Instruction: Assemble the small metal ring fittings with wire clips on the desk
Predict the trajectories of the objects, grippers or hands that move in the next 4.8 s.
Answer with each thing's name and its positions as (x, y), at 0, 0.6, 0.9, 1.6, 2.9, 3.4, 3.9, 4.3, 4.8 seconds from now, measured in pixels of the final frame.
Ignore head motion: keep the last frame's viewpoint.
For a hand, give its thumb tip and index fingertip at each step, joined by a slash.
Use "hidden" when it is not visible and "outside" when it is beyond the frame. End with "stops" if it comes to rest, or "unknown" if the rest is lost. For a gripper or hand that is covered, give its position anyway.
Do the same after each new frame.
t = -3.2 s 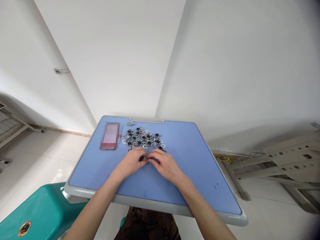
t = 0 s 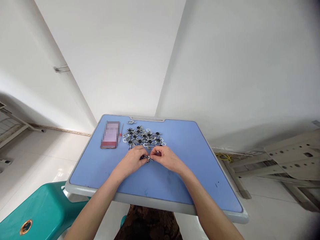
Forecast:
right hand: (151, 156)/(152, 159) (150, 156)/(151, 158) (152, 156)/(151, 157) (152, 155)/(151, 159) (152, 153)/(151, 156) (170, 148)/(168, 151) (179, 163)/(175, 162) (175, 162)/(173, 162) (178, 161)/(174, 163)

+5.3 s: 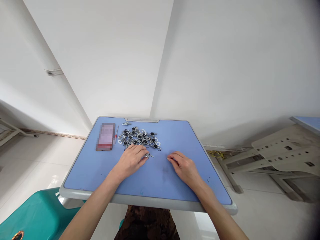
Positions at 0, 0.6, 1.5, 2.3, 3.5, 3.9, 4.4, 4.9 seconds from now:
right hand: (171, 158)/(168, 159) (154, 157)/(152, 159) (154, 157)/(152, 157) (154, 157)/(150, 158) (169, 168)/(166, 170) (156, 155)/(152, 153) (150, 157)/(150, 157) (150, 152)/(149, 154)

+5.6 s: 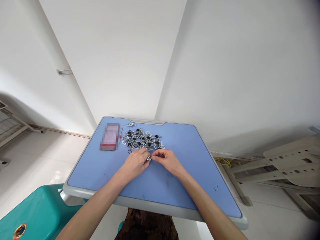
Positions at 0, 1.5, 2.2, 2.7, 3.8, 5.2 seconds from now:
thin metal hex key: (149, 149) (149, 149) (165, 155) (165, 155) (156, 157) (154, 155)
right hand: (152, 157)/(152, 158) (155, 160)/(155, 163) (161, 151)/(157, 144) (166, 146)/(161, 144) (162, 150)/(158, 146) (153, 151)/(151, 143)

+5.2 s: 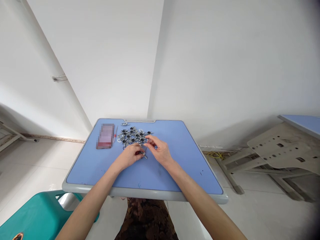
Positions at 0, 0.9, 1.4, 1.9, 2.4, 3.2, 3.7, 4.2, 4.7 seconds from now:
right hand: (146, 144)/(144, 138) (149, 145)/(143, 139) (148, 144)/(144, 140) (144, 145)/(143, 143) (145, 144)/(142, 141) (143, 145)/(144, 144) (145, 143)/(146, 143) (144, 144)/(147, 144) (146, 144)/(144, 141)

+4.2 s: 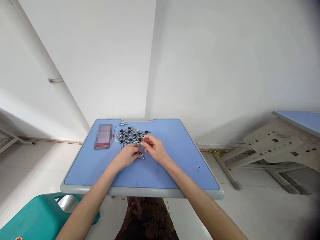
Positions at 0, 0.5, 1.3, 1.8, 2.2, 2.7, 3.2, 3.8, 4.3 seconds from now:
thin metal hex key: (143, 147) (143, 147) (143, 147) (143, 146) (143, 148) (143, 146) (143, 145) (147, 145) (155, 158)
right hand: (141, 143)/(144, 143) (143, 143)/(141, 140) (144, 144)/(140, 139) (143, 143)/(143, 140) (142, 143)/(142, 141) (139, 140)/(139, 138) (138, 137)/(140, 136) (145, 138)/(143, 138) (144, 150)/(144, 152)

